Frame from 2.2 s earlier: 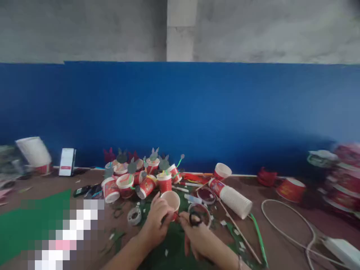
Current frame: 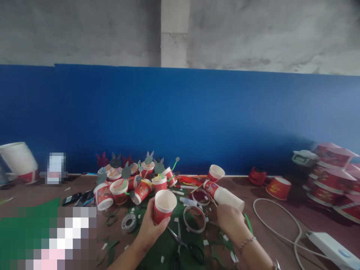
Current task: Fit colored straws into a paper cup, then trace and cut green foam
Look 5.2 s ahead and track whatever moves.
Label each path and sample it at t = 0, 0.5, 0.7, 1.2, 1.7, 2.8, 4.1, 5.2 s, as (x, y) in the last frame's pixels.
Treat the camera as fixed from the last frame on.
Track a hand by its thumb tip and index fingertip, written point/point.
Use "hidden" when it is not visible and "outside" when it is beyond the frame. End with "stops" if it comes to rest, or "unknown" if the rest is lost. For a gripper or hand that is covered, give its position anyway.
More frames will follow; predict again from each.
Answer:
red and white paper cup: (164, 207) (164, 206) (165, 208) (169, 212) (170, 213) (171, 214) (181, 228) (174, 231)
long wooden stick: (227, 221) (227, 222) (206, 220) (205, 232) (204, 237) (192, 232) (195, 205) (198, 207)
left hand: (168, 216)/(162, 197) (167, 216)/(162, 197) (168, 218)/(163, 198) (170, 225)/(168, 202) (174, 226)/(170, 206) (174, 226)/(168, 205) (183, 247)/(179, 219) (180, 238)/(170, 209)
right hand: (224, 215)/(219, 217) (224, 217)/(221, 214) (207, 220)/(206, 221) (205, 230)/(197, 235) (194, 229)/(195, 237) (203, 249)/(214, 267) (196, 195)/(198, 197) (208, 186)/(204, 196)

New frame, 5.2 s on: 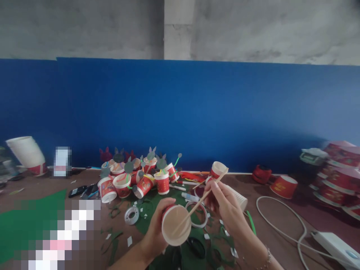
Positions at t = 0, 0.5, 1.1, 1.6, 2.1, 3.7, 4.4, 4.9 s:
red and white paper cup: (175, 225) (176, 232) (180, 220) (178, 221) (174, 220) hidden (174, 215) (172, 210)
long wooden stick: (200, 202) (196, 204) (201, 203) (207, 206) (208, 209) (181, 212) (161, 228) (165, 235)
left hand: (181, 232)/(171, 204) (183, 239)/(177, 213) (186, 243)/(181, 210) (181, 239)/(182, 209) (183, 239)/(182, 212) unknown
right hand: (211, 182)/(206, 192) (202, 187)/(198, 198) (209, 194)/(197, 191) (188, 214)/(187, 222) (187, 217)/(183, 223) (206, 203)/(193, 189) (202, 213)/(191, 184) (183, 229)/(163, 208)

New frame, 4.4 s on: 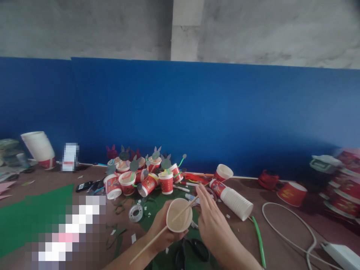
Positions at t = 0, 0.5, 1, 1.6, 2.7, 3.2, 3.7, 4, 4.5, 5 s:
red and white paper cup: (179, 216) (177, 210) (175, 205) (167, 202) (167, 199) (172, 199) (172, 201) (172, 201) (170, 201) (167, 198)
long wooden stick: (166, 228) (169, 235) (173, 243) (177, 224) (177, 242) (213, 230) (195, 219) (214, 231) (213, 227) (204, 204)
right hand: (207, 215)/(197, 185) (188, 230)/(169, 208) (170, 243)/(165, 242) (183, 244)/(180, 258) (182, 252)/(166, 236) (186, 210)/(182, 215) (182, 211)/(181, 222) (185, 211)/(181, 219) (185, 213)/(192, 228) (194, 203)/(194, 204)

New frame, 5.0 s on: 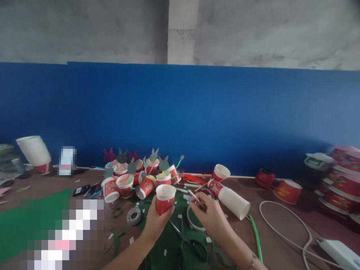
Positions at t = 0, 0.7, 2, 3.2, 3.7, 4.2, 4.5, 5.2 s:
red and white paper cup: (165, 200) (177, 212) (177, 213) hidden (169, 205) (171, 209) (176, 214) (181, 230)
long wooden stick: (201, 205) (194, 221) (194, 221) (221, 201) (208, 210) (193, 221) (199, 226) (171, 208)
left hand: (172, 205)/(166, 197) (180, 228)/(180, 205) (182, 230)/(180, 207) unknown
right hand: (191, 204)/(191, 205) (185, 224)/(182, 228) (186, 226)/(184, 231) (233, 196)/(216, 195) unknown

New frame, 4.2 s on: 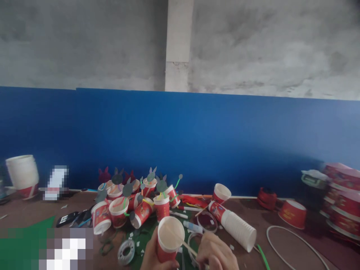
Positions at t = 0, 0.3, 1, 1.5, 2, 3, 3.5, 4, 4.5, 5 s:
red and white paper cup: (170, 239) (176, 246) (182, 267) outside outside (159, 225) (156, 220) (155, 222) (158, 220) (159, 220)
black-handled scissors: outside outside outside outside outside (174, 264) (174, 265) (171, 267) (173, 267) outside
long wooden stick: (195, 254) (203, 260) (171, 237) (191, 244) (208, 242) (208, 253) stops
left hand: (175, 265)/(171, 225) outside/(178, 236) outside/(186, 248) outside outside (159, 226)/(162, 223) (152, 217)/(156, 216) (154, 220)/(160, 222) (155, 216)/(163, 222) (155, 218)/(164, 224)
right hand: (216, 262)/(203, 268) (203, 249)/(195, 259) outside/(191, 265) (179, 247)/(179, 257) (204, 213)/(200, 222) outside outside/(169, 255) outside/(164, 249) outside/(165, 246) outside/(165, 241)

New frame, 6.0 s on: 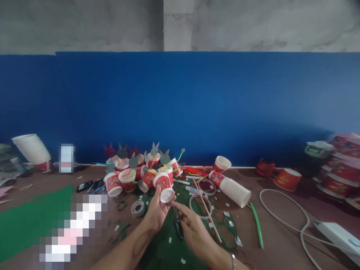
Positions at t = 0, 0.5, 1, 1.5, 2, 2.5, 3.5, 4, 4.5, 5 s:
black-handled scissors: (179, 223) (179, 221) (190, 214) (184, 213) (178, 220) (176, 223) (186, 211) (191, 214) (178, 217) (178, 217)
right hand: (179, 222)/(170, 204) (178, 222)/(170, 205) (181, 212)/(177, 211) (181, 216)/(173, 209) (182, 221)/(171, 207) (182, 223)/(171, 204) (183, 214)/(176, 212) (183, 210)/(180, 212) (180, 217)/(172, 207) (182, 217)/(173, 204)

